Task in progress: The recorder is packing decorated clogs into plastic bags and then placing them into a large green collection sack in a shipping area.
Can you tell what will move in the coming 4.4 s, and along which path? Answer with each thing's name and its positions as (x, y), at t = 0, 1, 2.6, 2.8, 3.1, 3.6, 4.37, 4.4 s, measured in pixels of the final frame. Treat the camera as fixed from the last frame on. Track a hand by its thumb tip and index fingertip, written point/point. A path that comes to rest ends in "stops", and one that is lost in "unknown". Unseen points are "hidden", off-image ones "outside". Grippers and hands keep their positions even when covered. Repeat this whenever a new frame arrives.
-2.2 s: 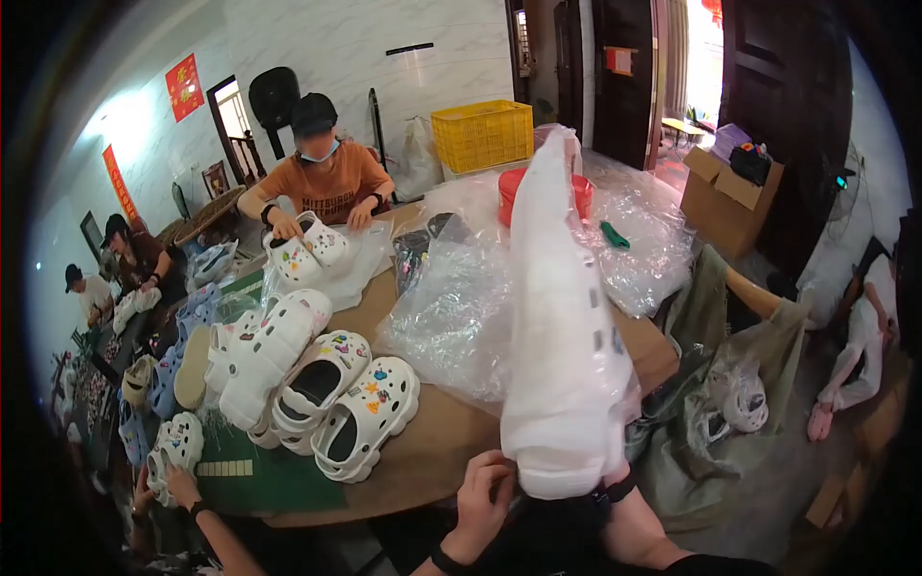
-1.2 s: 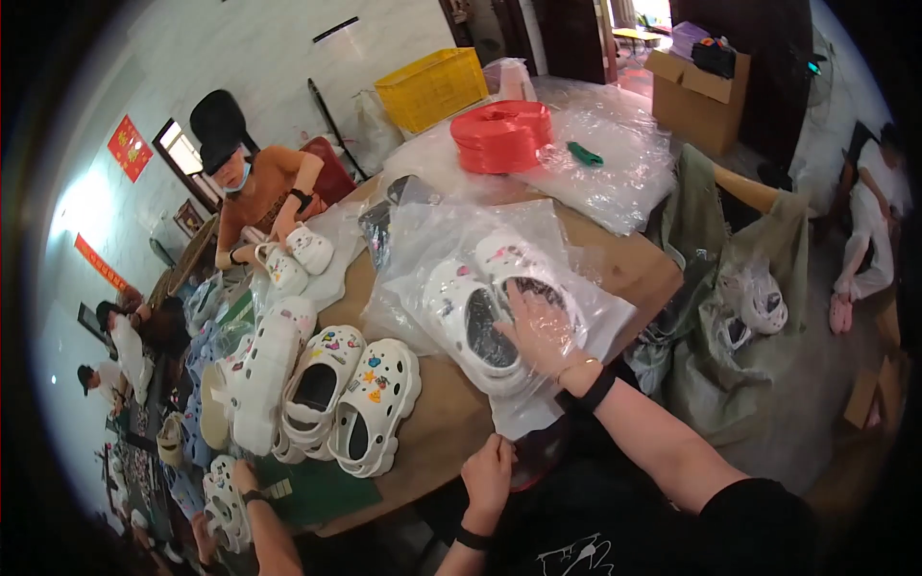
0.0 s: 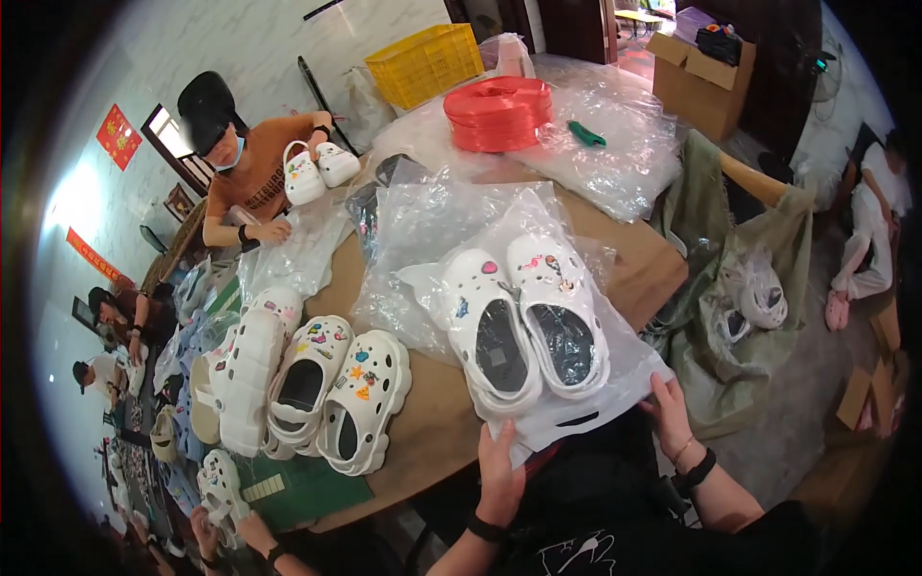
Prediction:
bagged pair of white clogs with pink and blue charms: (526, 324) (503, 323) (784, 430) (773, 458) (808, 394) (751, 367) (729, 357) (729, 357)
green woven sack: (735, 317) (735, 317) (735, 317) (735, 317) (740, 317) (769, 274) (749, 292) (745, 290)
left hand: (507, 422)/(511, 407) (529, 420)/(538, 422) (702, 399)/(707, 389) (700, 400)/(706, 388) (697, 414)/(699, 403) (720, 382)/(736, 373) (673, 302)/(680, 296) (668, 308)/(677, 301)
right hand: (654, 379)/(648, 368) (597, 373)/(588, 355) (800, 495)/(802, 489) (793, 520)/(788, 514) (820, 463)/(838, 453) (768, 345)/(767, 336) (785, 366)/(798, 364) (780, 366)/(791, 364)

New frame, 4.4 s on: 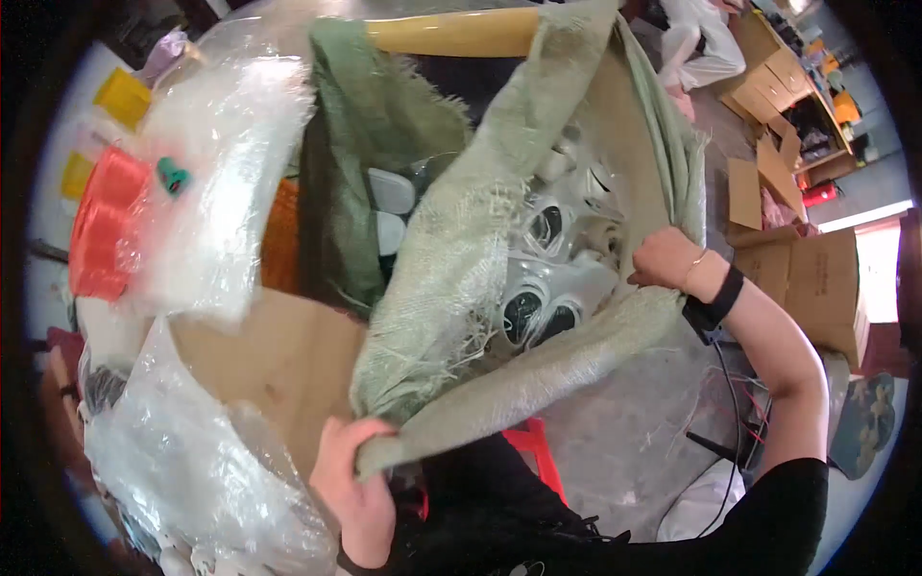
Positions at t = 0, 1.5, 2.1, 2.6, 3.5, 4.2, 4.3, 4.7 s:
green woven sack: (519, 266) outside stops
white clog with fruit charms: outside outside outside outside outside (253, 485) (258, 486) (262, 482)
white clog with pink charms: hidden hidden hidden hidden hidden outside outside (190, 573)
left hand: (370, 451)/(373, 438) (475, 556)/(456, 519) (505, 552)/(493, 515) outside unknown
right hand: (637, 277)/(654, 266) (559, 530)/(529, 498) (536, 530)/(511, 511) (527, 510)/(517, 499) outside (250, 528)/(242, 499) (253, 524)/(246, 494) (261, 513)/(256, 486)

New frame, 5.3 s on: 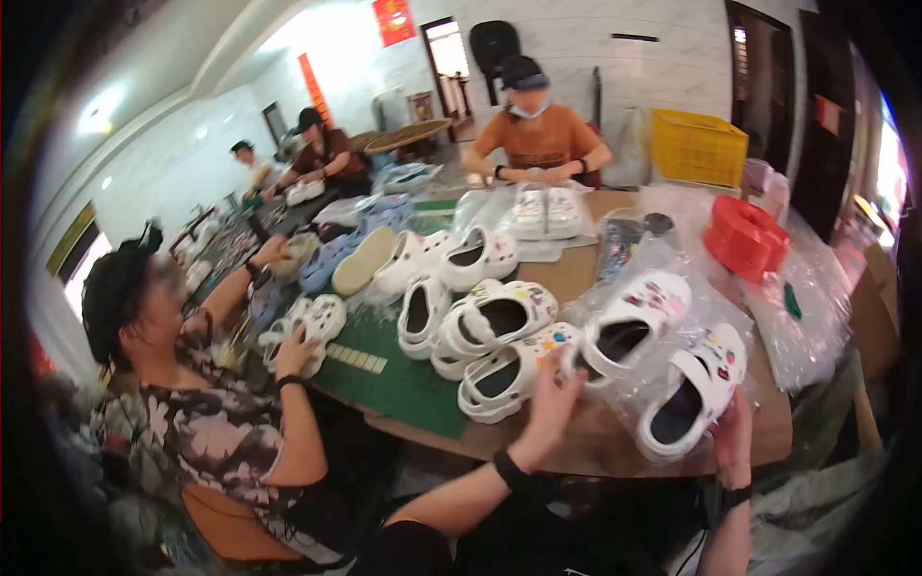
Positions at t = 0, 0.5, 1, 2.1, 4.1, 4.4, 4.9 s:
white clog with fruit charms: (694, 389) (678, 413) (685, 411) (792, 405) (672, 399) (667, 410) (682, 372)
white clog with pink charms: (634, 324) (630, 391) (634, 389) (771, 408) (623, 418) (610, 419) (627, 380)
clear plastic bag: (684, 302) (684, 302) (684, 302) (652, 362) (664, 418) (659, 425) (663, 407)
left hand: (578, 369)/(560, 345) (587, 440)/(570, 415) (609, 434)/(600, 395) (623, 433)/(631, 403) (575, 451)/(597, 451) (552, 437)/(596, 442) (572, 495)/(583, 493)
right hand: (738, 388)/(719, 380) (714, 404)/(722, 390) (678, 446)/(685, 429) (789, 429)/(790, 414) (648, 445)/(655, 437) (633, 439)/(648, 438) (642, 393)/(656, 392)

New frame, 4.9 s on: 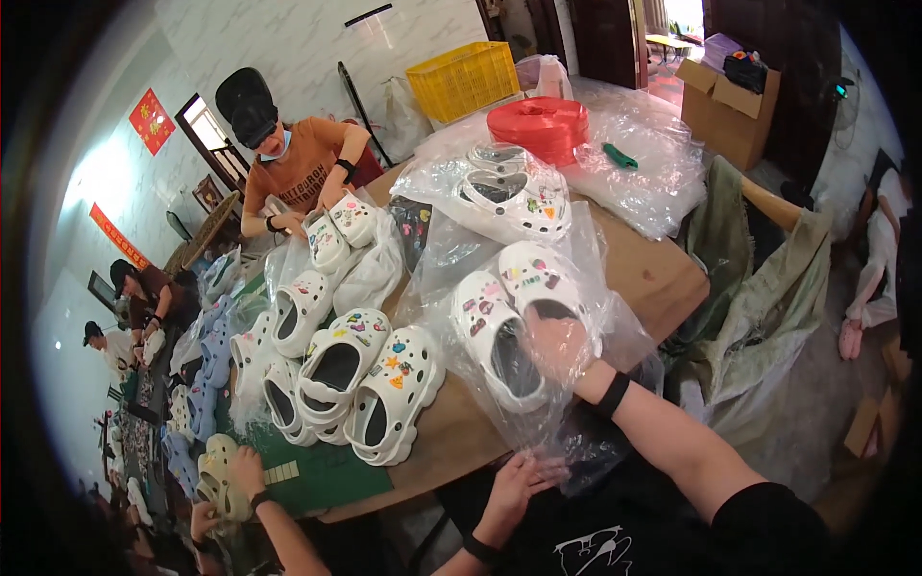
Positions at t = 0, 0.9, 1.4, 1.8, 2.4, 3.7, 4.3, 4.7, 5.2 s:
green woven sack: (761, 320) (761, 320) (761, 320) (761, 320) (761, 320) (761, 320) (761, 320) (761, 320) (786, 302)
white clog with fruit charms: (547, 295) (550, 307) (550, 307) (551, 308) (545, 313) (551, 306) (585, 316) (785, 298) (770, 325)
white clog with pink charms: (497, 338) (496, 340) (496, 340) (496, 340) (493, 344) (494, 332) (533, 336) (768, 313) (755, 326)
clear plastic bag: (536, 353) (543, 357) (539, 349) (538, 341) (525, 338) (532, 325) (551, 330) (771, 309) (768, 321)
left hand: (533, 460)/(543, 450) (531, 448)/(530, 415) (525, 442)/(529, 418) (492, 408)/(505, 403) (482, 412)/(497, 411) (535, 400)/(523, 374) (472, 427)/(465, 408) (678, 372)/(679, 355) (701, 329)/(701, 330)
right hand: (521, 339)/(535, 327) (661, 356)/(630, 337) (626, 432)/(597, 400) (581, 401)/(551, 371) (588, 380)/(586, 374) (517, 358)/(540, 334) (589, 333)/(596, 317) (811, 318)/(811, 314) (780, 343)/(780, 334)

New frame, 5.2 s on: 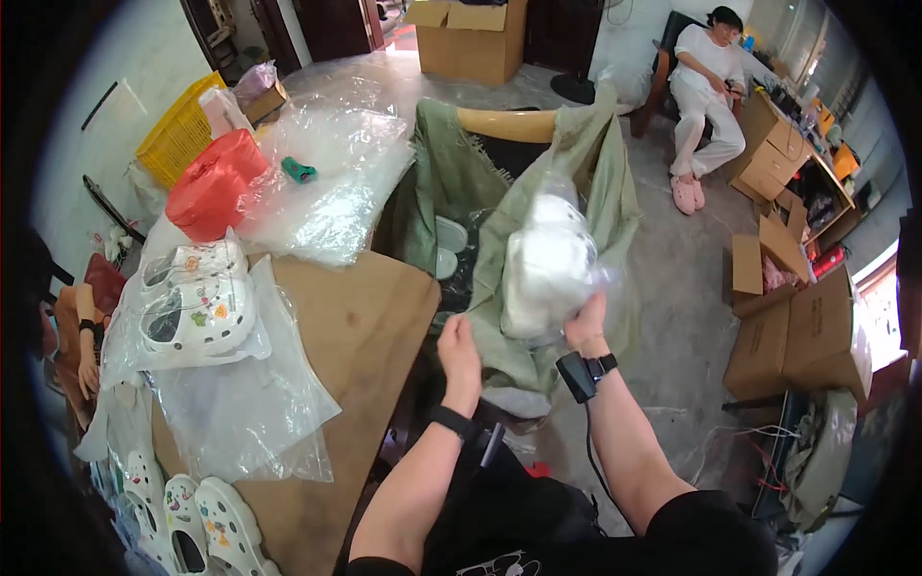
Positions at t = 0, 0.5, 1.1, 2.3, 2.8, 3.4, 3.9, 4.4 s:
green woven sack: (562, 245) (533, 257) (550, 275) stops
white clog with fruit charms: (559, 262) (553, 298) hidden hidden hidden hidden hidden hidden
white clog with pink charms: (536, 276) (540, 316) hidden hidden hidden hidden hidden hidden
clear plastic bag: (552, 262) (547, 303) hidden hidden hidden hidden hidden hidden
bagged pair of white clogs with barcode label: (194, 302) (194, 302) (194, 302) (250, 369) (261, 363) (237, 401) (239, 395) (251, 367)
left hand: (463, 319)/(466, 317) (442, 333)/(454, 330) (416, 370)/(397, 337) (286, 493)/(293, 480) (207, 473)/(207, 463) (358, 492)/(367, 488) (280, 486)/(293, 487) (238, 466)/(233, 447)
right hand: (582, 277)/(578, 264) (578, 302)/(580, 299) (549, 290)/(549, 286) (339, 463)/(299, 458) (354, 412)/(342, 412) (356, 477)/(369, 484) (376, 468)/(391, 471) (307, 378)/(314, 337)

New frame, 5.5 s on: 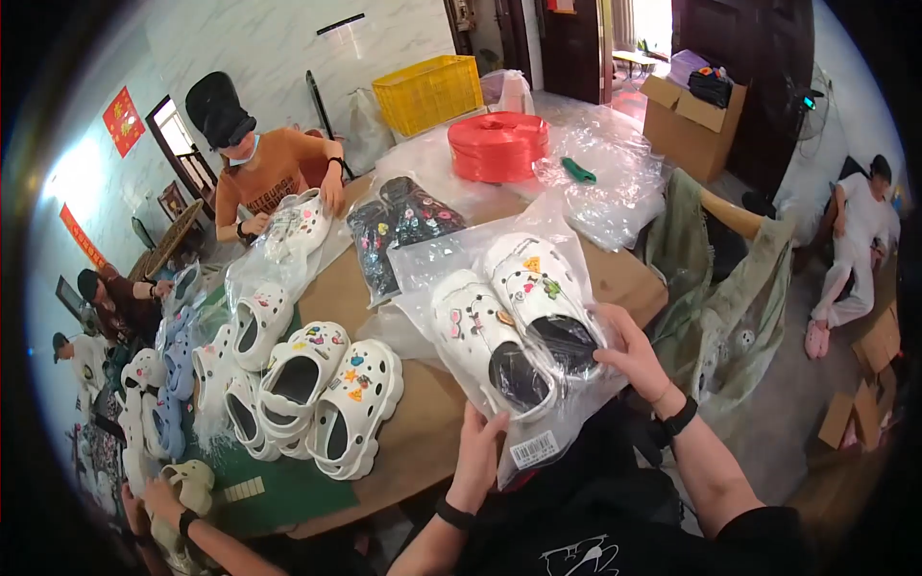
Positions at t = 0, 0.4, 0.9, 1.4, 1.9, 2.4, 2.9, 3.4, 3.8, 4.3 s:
green woven sack: (742, 324) (742, 324) (742, 324) (748, 294) (741, 298) (732, 315) (723, 326) stops
bagged pair of white clogs with barcode label: (516, 324) (587, 334) (793, 322) (784, 292) (731, 333) (712, 341) hidden hidden hidden hidden
beige clog with charms: hidden hidden (349, 320) (349, 320) (349, 320) (349, 320) (349, 320) (349, 320) (347, 311) (459, 284)
left hand: (509, 415)/(498, 390) (529, 418)/(507, 372) (679, 363)/(679, 360) (669, 381)/(664, 351) (666, 383)/(658, 352) (668, 390)/(671, 360) (399, 392)/(391, 366) (339, 364)/(288, 329) (334, 351)/(291, 323) (446, 366)/(383, 344)
right hand: (598, 358)/(593, 309) (634, 375)/(622, 340) (774, 420)/(757, 403) (752, 364)/(762, 351) (714, 370)/(729, 374) (728, 404)/(737, 413) (696, 337)/(693, 325) (554, 363)/(543, 342) (551, 362)/(541, 340) (562, 347)/(559, 323)

